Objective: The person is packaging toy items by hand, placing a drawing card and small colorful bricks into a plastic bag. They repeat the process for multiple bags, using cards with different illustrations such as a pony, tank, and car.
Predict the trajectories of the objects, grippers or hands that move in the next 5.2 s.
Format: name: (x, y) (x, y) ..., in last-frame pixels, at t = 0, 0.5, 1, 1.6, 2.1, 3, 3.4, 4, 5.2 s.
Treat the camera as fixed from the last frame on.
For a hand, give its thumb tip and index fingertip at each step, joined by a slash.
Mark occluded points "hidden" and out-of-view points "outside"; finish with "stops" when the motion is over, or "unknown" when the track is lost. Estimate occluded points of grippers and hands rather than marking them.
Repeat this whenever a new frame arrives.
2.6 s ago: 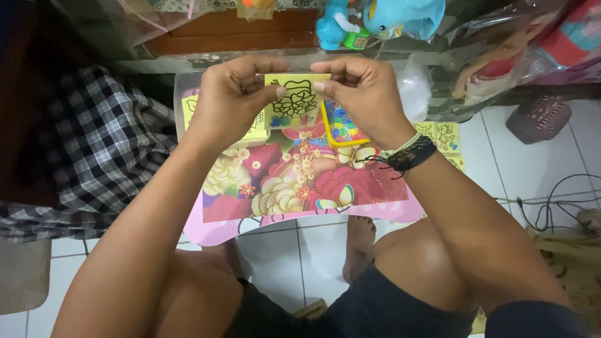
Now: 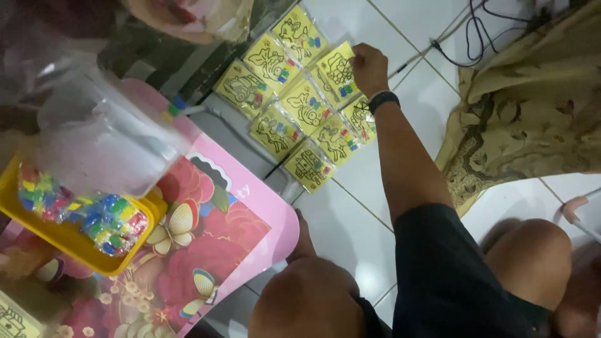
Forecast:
bagged yellow grape drawing card with bricks: (339, 74) (336, 79) (294, 83) stops
clear plastic bag: hidden hidden hidden hidden (41, 170) outside outside outside outside
right hand: (351, 56)/(352, 52) (349, 67)/(353, 63) (272, 49)/(268, 44) (134, 145)/(140, 123) (17, 154)/(21, 147) outside outside outside outside

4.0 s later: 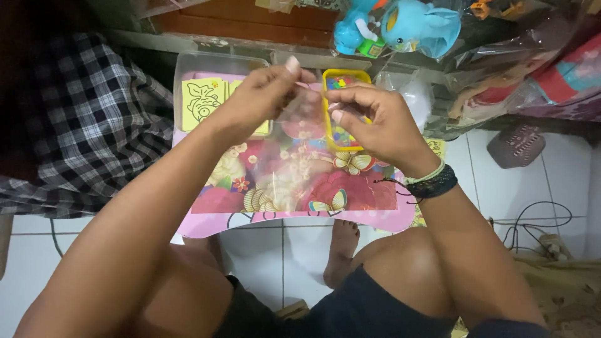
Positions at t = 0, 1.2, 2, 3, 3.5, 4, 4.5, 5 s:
clear plastic bag: (293, 136) (271, 49) (185, 57) (322, 74) (326, 100) (320, 104) (318, 95) (302, 100)
yellow fish drawing card: (203, 103) (203, 103) (216, 95) (396, 26) (384, 39) (374, 55) (323, 93) (301, 107)
left hand: (294, 63)/(315, 85) (247, 70)/(251, 58) (172, 45)/(162, 33) (318, 89)/(326, 74) (315, 105)/(326, 84) (312, 107)/(324, 95) (313, 101)/(318, 85) (308, 100)/(315, 84)
right hand: (340, 118)/(328, 102) (318, 71)/(312, 52) (227, 84)/(234, 72) (415, 53)/(422, 47) (404, 52)/(409, 47) (394, 59)/(395, 50) (353, 80)/(343, 81) (325, 104)/(326, 90)

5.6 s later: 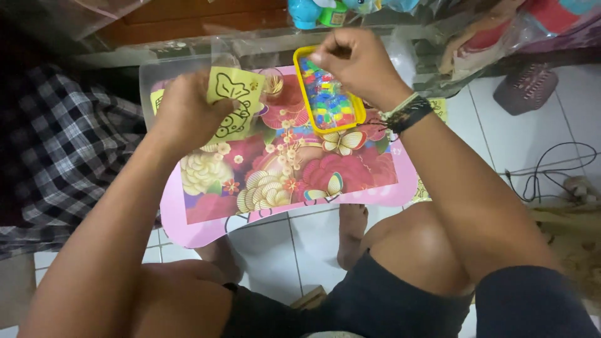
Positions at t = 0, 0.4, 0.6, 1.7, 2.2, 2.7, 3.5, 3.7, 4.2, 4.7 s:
clear plastic bag: (235, 89) (236, 73) (236, 71) (239, 73) (235, 65) (257, 72) (257, 97) (258, 96) (258, 104) (259, 92)
yellow fish drawing card: (233, 103) (232, 96) (232, 94) (237, 96) (233, 91) (252, 97) (251, 109) (253, 108) (256, 115) (255, 113)
small packet of colorful bricks: hidden hidden hidden (348, 85) (347, 79) (329, 54) (280, 89) (292, 47) (273, 108) (272, 117)
left hand: (228, 108)/(221, 97) (227, 100)/(225, 86) (228, 98)/(224, 82) (239, 104)/(229, 92) (233, 98)/(228, 81) (246, 106)/(247, 92) (247, 122)/(244, 108) (247, 121)/(243, 109) (256, 129)/(255, 108) (258, 124)/(256, 111)
right hand: (315, 60)/(322, 63) (330, 123)/(320, 100) (331, 110)/(329, 103) (354, 83)/(356, 80) (357, 81)/(356, 72) (337, 54)/(343, 47) (289, 77)/(289, 75) (306, 38)/(306, 31) (283, 101)/(280, 96) (274, 80)/(276, 82)

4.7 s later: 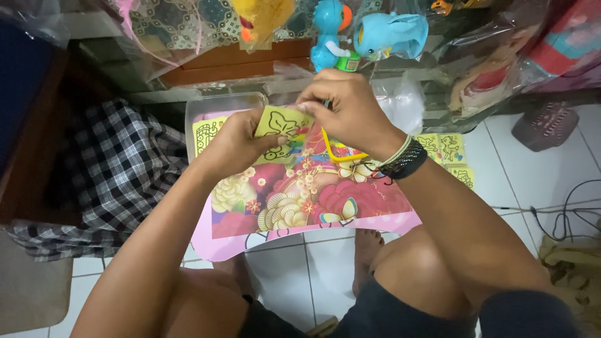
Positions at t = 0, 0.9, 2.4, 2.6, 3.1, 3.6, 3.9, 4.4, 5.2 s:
clear plastic bag: (286, 117) (233, 73) (253, 64) (267, 62) (310, 79) (308, 91) (304, 95) (298, 104) (292, 95)
yellow fish drawing card: (282, 134) (230, 89) (250, 79) (263, 77) (295, 94) (295, 105) (298, 111) (295, 119) (290, 113)
small packet of colorful bricks: (295, 139) (243, 95) (263, 84) (274, 83) (290, 96) (305, 110) (315, 119) (311, 130) (304, 128)
wooden toothpick: hidden hidden (307, 101) (329, 86) (385, 55) (331, 95) (323, 101) hidden hidden
left hand: (282, 144)/(282, 133) (232, 101)/(230, 95) (245, 93)/(247, 89) (260, 91)/(258, 86) (287, 107)/(292, 90) (288, 117)/(289, 106) (292, 128)/(298, 113) (301, 133)/(297, 124) (295, 120)/(289, 112)
right hand: (300, 108)/(301, 110) (302, 107)/(298, 110) (314, 93)/(316, 94) (341, 69)/(343, 76) (417, 47)/(420, 45) (348, 81)/(351, 82) (331, 95)/(333, 94) (314, 94)/(314, 95) (309, 220)/(317, 228)

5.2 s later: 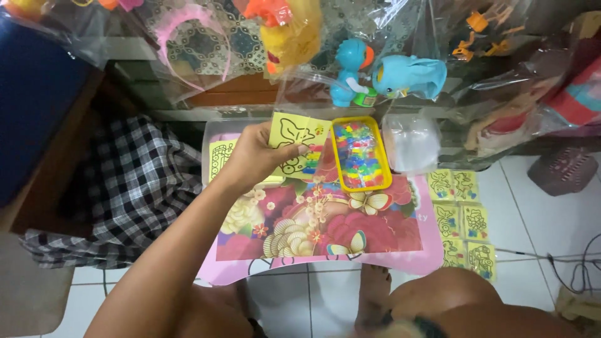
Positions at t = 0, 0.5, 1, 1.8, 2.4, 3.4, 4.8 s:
clear plastic bag: (301, 130) (307, 135) (302, 149) (311, 137) (303, 142) (310, 148) (403, 267)
yellow fish drawing card: (300, 146) (304, 154) (301, 153) (308, 154) (303, 153) (310, 148) (403, 267)
small packet of colorful bricks: (312, 160) (320, 169) (316, 165) (323, 169) (320, 164) (331, 158) hidden
left hand: (304, 152)/(298, 145) (311, 162)/(302, 154) (301, 133)/(304, 134) (301, 144)/(307, 119) (294, 141)/(296, 120) (293, 137)/(278, 147) unknown
right hand: (313, 248)/(321, 256) (339, 120)/(331, 119) (332, 124)/(326, 127) (338, 116)/(328, 125) (321, 141)/(321, 112) (332, 141)/(334, 138) (417, 262)/(418, 261)

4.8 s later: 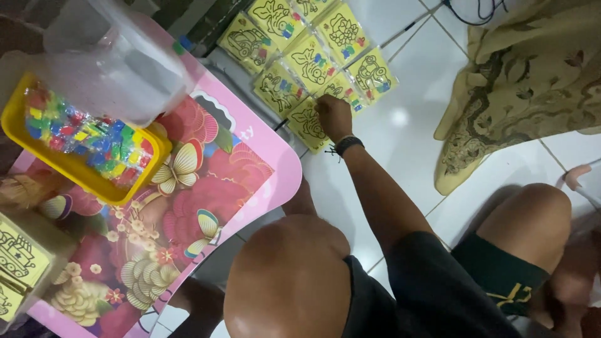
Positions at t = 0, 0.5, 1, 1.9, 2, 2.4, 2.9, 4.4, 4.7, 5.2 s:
clear plastic bag: hidden hidden hidden (138, 56) (126, 57) (110, 39) outside outside outside outside
right hand: (318, 106)/(319, 103) (300, 140)/(319, 120) (307, 111)/(313, 100) (130, 66)/(134, 49) (120, 61)/(126, 55) (112, 25)/(106, 24) outside outside outside outside

